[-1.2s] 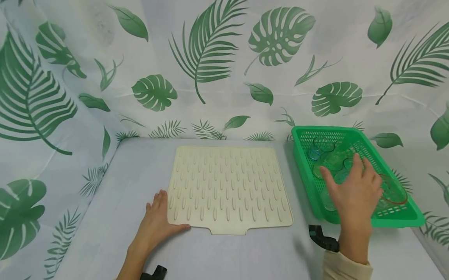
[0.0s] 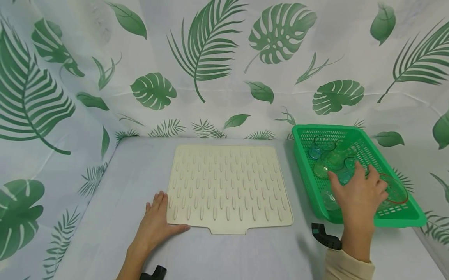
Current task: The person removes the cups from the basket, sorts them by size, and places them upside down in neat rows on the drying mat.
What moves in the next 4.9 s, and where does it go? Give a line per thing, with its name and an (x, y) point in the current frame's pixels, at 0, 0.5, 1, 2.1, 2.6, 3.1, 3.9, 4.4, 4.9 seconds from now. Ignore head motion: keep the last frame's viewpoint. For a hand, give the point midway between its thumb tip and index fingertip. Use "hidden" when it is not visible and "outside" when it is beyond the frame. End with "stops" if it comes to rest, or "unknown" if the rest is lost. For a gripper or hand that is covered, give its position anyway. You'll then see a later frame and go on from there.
clear colorless plastic cup: (331, 198) (331, 198) (333, 193) (337, 188) (338, 175) (339, 172) (315, 172) (307, 173) (289, 173)
right hand: (352, 167) (351, 170) (349, 173) (350, 173) (357, 165) (361, 160) (340, 160) (328, 161) (307, 163)

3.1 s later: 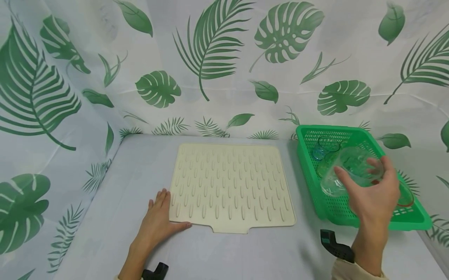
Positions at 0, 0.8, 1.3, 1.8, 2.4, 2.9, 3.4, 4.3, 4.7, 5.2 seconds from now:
clear colorless plastic cup: (349, 173) (331, 169) (321, 170) (300, 172) (283, 177) (271, 180) (256, 184) (233, 194) (230, 196) (229, 198)
right hand: (367, 162) (345, 161) (333, 162) (311, 163) (290, 168) (279, 172) (262, 179) (242, 190) (237, 194) (237, 196)

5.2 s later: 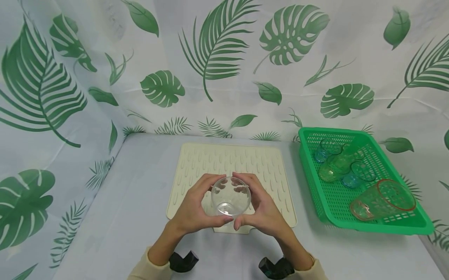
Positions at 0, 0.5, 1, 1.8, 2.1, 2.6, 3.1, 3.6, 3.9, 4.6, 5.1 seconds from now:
clear colorless plastic cup: (231, 198) (225, 196) (218, 193) (213, 192) (210, 192) (209, 186) (219, 188) (222, 189) (226, 191) (233, 193) (233, 190)
left hand: (238, 196) (233, 192) (225, 188) (220, 184) (216, 184) (203, 182) (201, 189) (208, 194) (213, 198) (209, 198) (193, 196)
right hand: (239, 196) (234, 199) (220, 204) (217, 205) (217, 204) (233, 194) (247, 188) (252, 184) (253, 184) (254, 182) (250, 179)

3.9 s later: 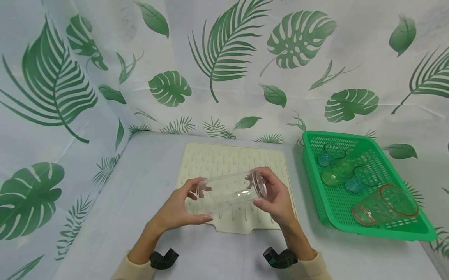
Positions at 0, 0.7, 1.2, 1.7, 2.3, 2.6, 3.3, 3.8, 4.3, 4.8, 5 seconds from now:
clear colorless plastic cup: (230, 191) (237, 192) (237, 189) (234, 185) (224, 172) (219, 163) (208, 152) (202, 149) stops
left hand: (218, 197) (213, 197) (197, 195) (191, 197) (192, 203) stops
right hand: (257, 184) (258, 182) (254, 179) (246, 173) (235, 161) (230, 152) (218, 142) (210, 140) (211, 138) stops

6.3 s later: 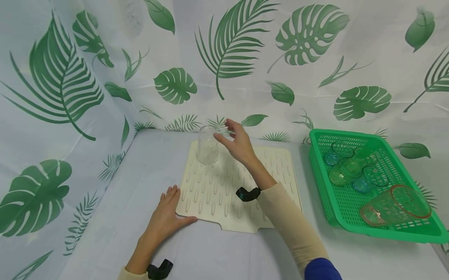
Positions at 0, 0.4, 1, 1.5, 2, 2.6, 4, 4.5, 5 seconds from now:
right hand: (229, 128) (238, 126) (252, 128) (272, 130) (299, 136) (340, 144) (431, 172) (435, 183) (417, 189)

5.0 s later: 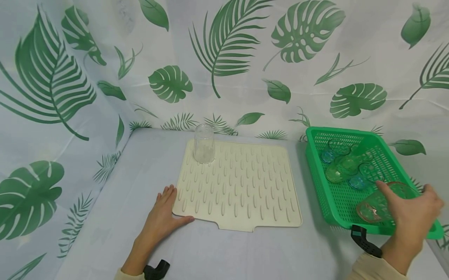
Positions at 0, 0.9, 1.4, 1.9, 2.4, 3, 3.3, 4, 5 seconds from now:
translucent pink plastic cup: (386, 203) (389, 204) (389, 204) (389, 201) (396, 192) (400, 183) (394, 178) (361, 169) (314, 164)
right hand: (413, 186) (415, 201) (413, 204) (399, 201) (408, 188) (414, 177) (407, 172) (373, 163) (322, 159)

